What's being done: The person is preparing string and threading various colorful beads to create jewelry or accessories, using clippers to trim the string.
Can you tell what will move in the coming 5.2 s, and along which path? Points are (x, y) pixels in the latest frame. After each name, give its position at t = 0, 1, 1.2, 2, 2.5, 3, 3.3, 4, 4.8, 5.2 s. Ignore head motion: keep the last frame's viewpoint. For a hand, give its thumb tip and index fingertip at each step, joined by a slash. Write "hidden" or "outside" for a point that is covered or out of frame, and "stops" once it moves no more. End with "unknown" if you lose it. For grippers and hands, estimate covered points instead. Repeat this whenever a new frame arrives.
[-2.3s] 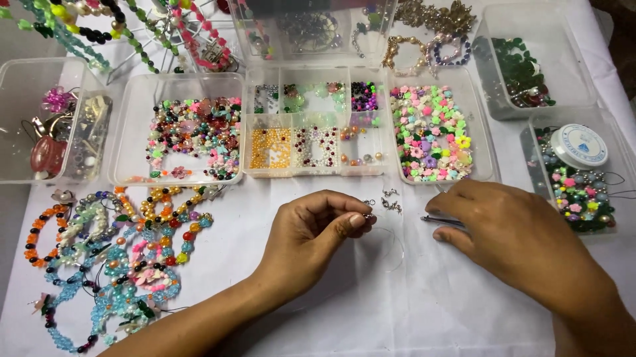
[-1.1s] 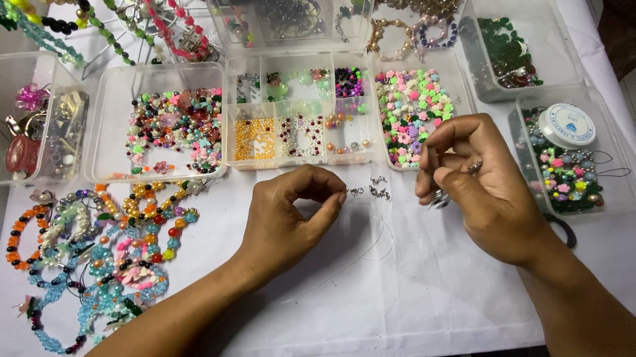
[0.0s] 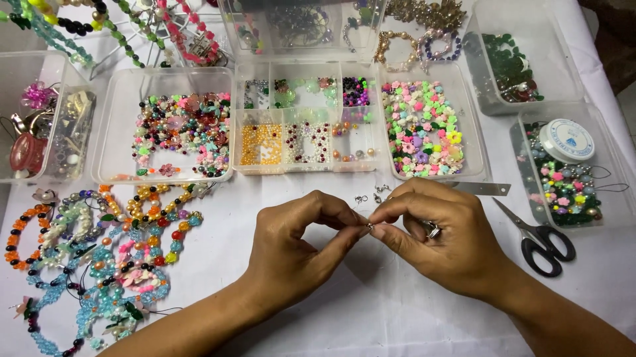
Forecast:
silver nail clippers: (427, 228) (431, 228) (431, 226) (424, 216) (375, 187) (434, 205) (431, 210) (433, 236) (436, 218) (443, 216)
clear beading string: (386, 256) (382, 264) (382, 264) (383, 233) (383, 261) (368, 239) (375, 243) (372, 248) (374, 247) (381, 237)
small metal clasp: (369, 226) (380, 226) (380, 225) (353, 203) (348, 199) (368, 211) (370, 218) (365, 220) (368, 217) (361, 212)
left hand: (361, 226)/(353, 224) (366, 224)/(364, 230) (366, 223)/(363, 230) (345, 203)/(344, 204) (336, 205)/(339, 201) (354, 218)/(359, 204) (366, 225)/(367, 209) (359, 218)/(363, 219) (367, 227)/(374, 210) (356, 215)/(356, 220)
right hand: (375, 228)/(372, 222) (384, 226)/(387, 233) (383, 225)/(386, 227) (395, 194)/(400, 198) (357, 199)/(368, 198) (378, 208)/(374, 217) (379, 215)/(377, 223) (370, 223)/(368, 216) (375, 217)/(375, 213) (393, 201)/(396, 197)

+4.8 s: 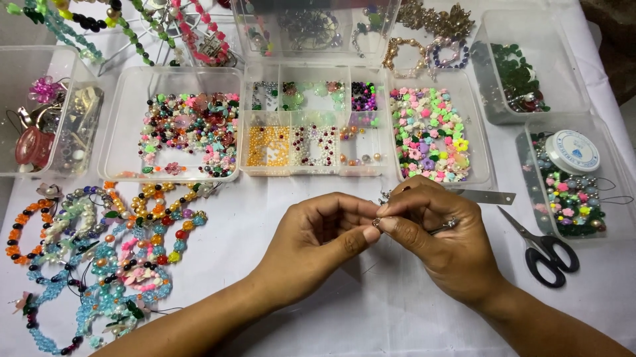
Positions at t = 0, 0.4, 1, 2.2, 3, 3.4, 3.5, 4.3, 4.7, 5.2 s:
silver nail clippers: (446, 225) (452, 223) (430, 218) (413, 199) (402, 220) (405, 231) (405, 233) (452, 214) (427, 222) (427, 222)
clear beading string: (383, 253) (390, 243) (396, 247) (396, 250) (393, 262) (395, 266) (395, 268) (396, 249) (395, 253) (286, 315)
small metal clasp: (377, 222) (370, 217) (361, 210) (361, 208) (369, 218) (371, 222) (371, 224) (361, 206) (334, 184) (289, 146)
left hand: (375, 233)/(383, 215) (365, 220)/(365, 225) (355, 209)/(354, 209) (353, 207)/(357, 214) (360, 216)/(364, 222) (362, 219)/(364, 225) (362, 219)/(364, 225) (353, 206)/(356, 207) (345, 201)/(345, 202) (280, 156)/(287, 143)
right hand: (384, 222)/(384, 218) (402, 207)/(405, 203) (390, 222)/(423, 182) (408, 241)/(451, 180) (395, 259)/(444, 217) (395, 259)/(439, 234) (394, 258)/(439, 232) (426, 240)/(454, 201) (391, 222)/(395, 218) (334, 261)/(335, 259)

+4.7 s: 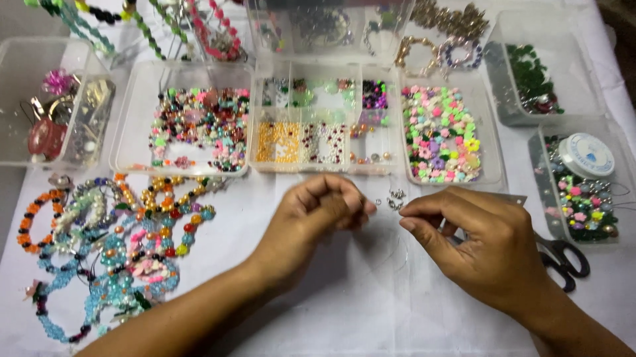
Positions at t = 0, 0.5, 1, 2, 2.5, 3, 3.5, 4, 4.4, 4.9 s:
clear beading string: (405, 253) (296, 312) (283, 324) (316, 301) (320, 297) (373, 220) (373, 230) (371, 239) (367, 237) (366, 238)
small metal clasp: (346, 182) (303, 142) (284, 139) (320, 170) (353, 197) (366, 215) (370, 223) (371, 234) hidden hidden
left hand: (355, 199)/(356, 200) (294, 152)/(300, 138) (283, 153)/(276, 133) (322, 178)/(312, 162) (348, 202)/(340, 185) (360, 214)/(355, 202) (366, 223)/(357, 215) (370, 229)/(359, 219) (367, 227)/(346, 224) (365, 227)/(341, 224)
right hand: (403, 221)/(406, 218) (343, 259)/(344, 257) (368, 232)/(365, 229) (373, 231)/(379, 237) (385, 231)/(392, 197) (385, 229)/(389, 219) (378, 237)/(390, 225) (374, 242)/(382, 209) (366, 241)/(370, 230) (370, 243)/(369, 226)

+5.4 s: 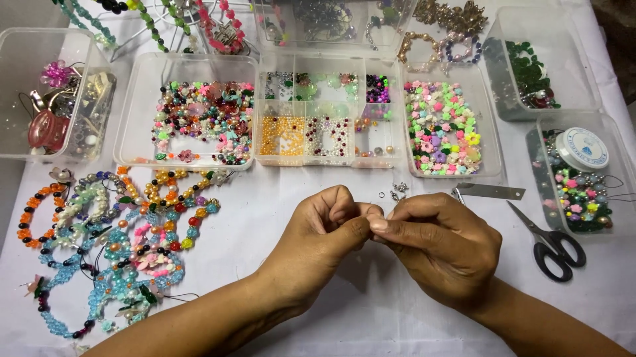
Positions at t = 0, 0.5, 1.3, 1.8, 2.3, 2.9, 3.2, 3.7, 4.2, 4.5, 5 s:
clear beading string: (373, 233) (384, 231) (402, 252) (399, 254) (385, 221) (394, 227) (392, 225) (372, 207) (396, 220) (390, 237) (383, 251)
small metal clasp: hidden (382, 224) hidden hidden hidden hidden hidden (376, 218) (401, 219) hidden hidden
left hand: (374, 222)/(332, 222) (378, 222)/(362, 216) (392, 224)/(392, 227) (387, 223)/(388, 230) (378, 215)/(378, 220) (386, 225)/(389, 221) (378, 214)/(391, 218) (358, 186)/(358, 195) (382, 214)/(383, 219) (389, 224)/(387, 233) (382, 240)/(401, 243)
right hand: (376, 231)/(382, 221) (393, 234)/(393, 230) (400, 231)/(401, 229) (398, 224)/(414, 205) (393, 221)/(392, 213) (399, 216)/(393, 226) (396, 215)/(391, 224) (393, 223)/(396, 234) (409, 216)/(404, 215) (390, 239)/(390, 233) (382, 258)/(393, 233)

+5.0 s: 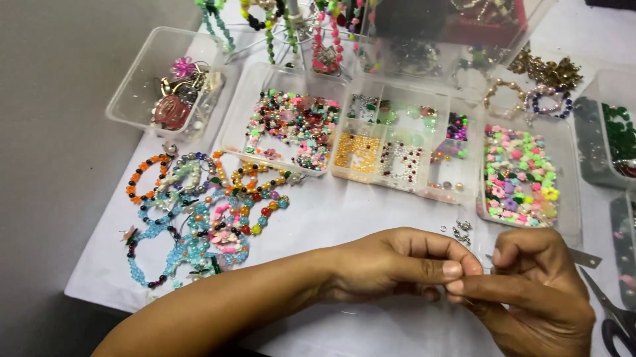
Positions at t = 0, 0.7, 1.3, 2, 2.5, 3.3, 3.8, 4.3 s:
clear beading string: (452, 283) (470, 261) (467, 259) (469, 254) (458, 251) (462, 292) (454, 268) (461, 270)
left hand: (458, 271)/(475, 279) (461, 259)/(466, 259) (460, 256)/(462, 255) (465, 264)/(472, 256) (440, 224)/(439, 226) (456, 235)/(458, 236) (453, 238)/(458, 242) (463, 252)/(462, 256)
right hand: (446, 290)/(463, 268) (470, 262)/(482, 254) (476, 258)/(474, 254) (475, 256)/(465, 265) (471, 263)/(467, 264) (474, 253)/(468, 249) (452, 270)/(458, 260) (464, 277)/(470, 271)

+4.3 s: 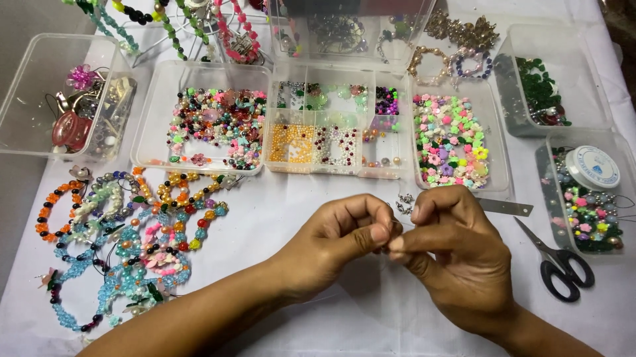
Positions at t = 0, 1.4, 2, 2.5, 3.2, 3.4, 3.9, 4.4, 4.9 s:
clear beading string: (389, 248) (396, 231) (398, 232) (398, 229) (381, 274) (382, 278) (356, 292) (347, 294) (349, 293)
left hand: (386, 230)/(388, 233) (388, 233)/(390, 236) (394, 228)/(388, 227) (388, 221)/(389, 222) (354, 182)/(354, 185) (338, 173)/(341, 174) (376, 203)/(374, 208) (389, 225)/(379, 219) (395, 229)/(395, 220)
right hand: (395, 254)/(397, 247) (408, 227)/(400, 238) (405, 224)/(397, 229) (401, 222)/(399, 229) (399, 258)/(395, 268) (399, 266)/(395, 275) (398, 226)/(393, 229) (398, 232)/(398, 226) (413, 216)/(409, 220)

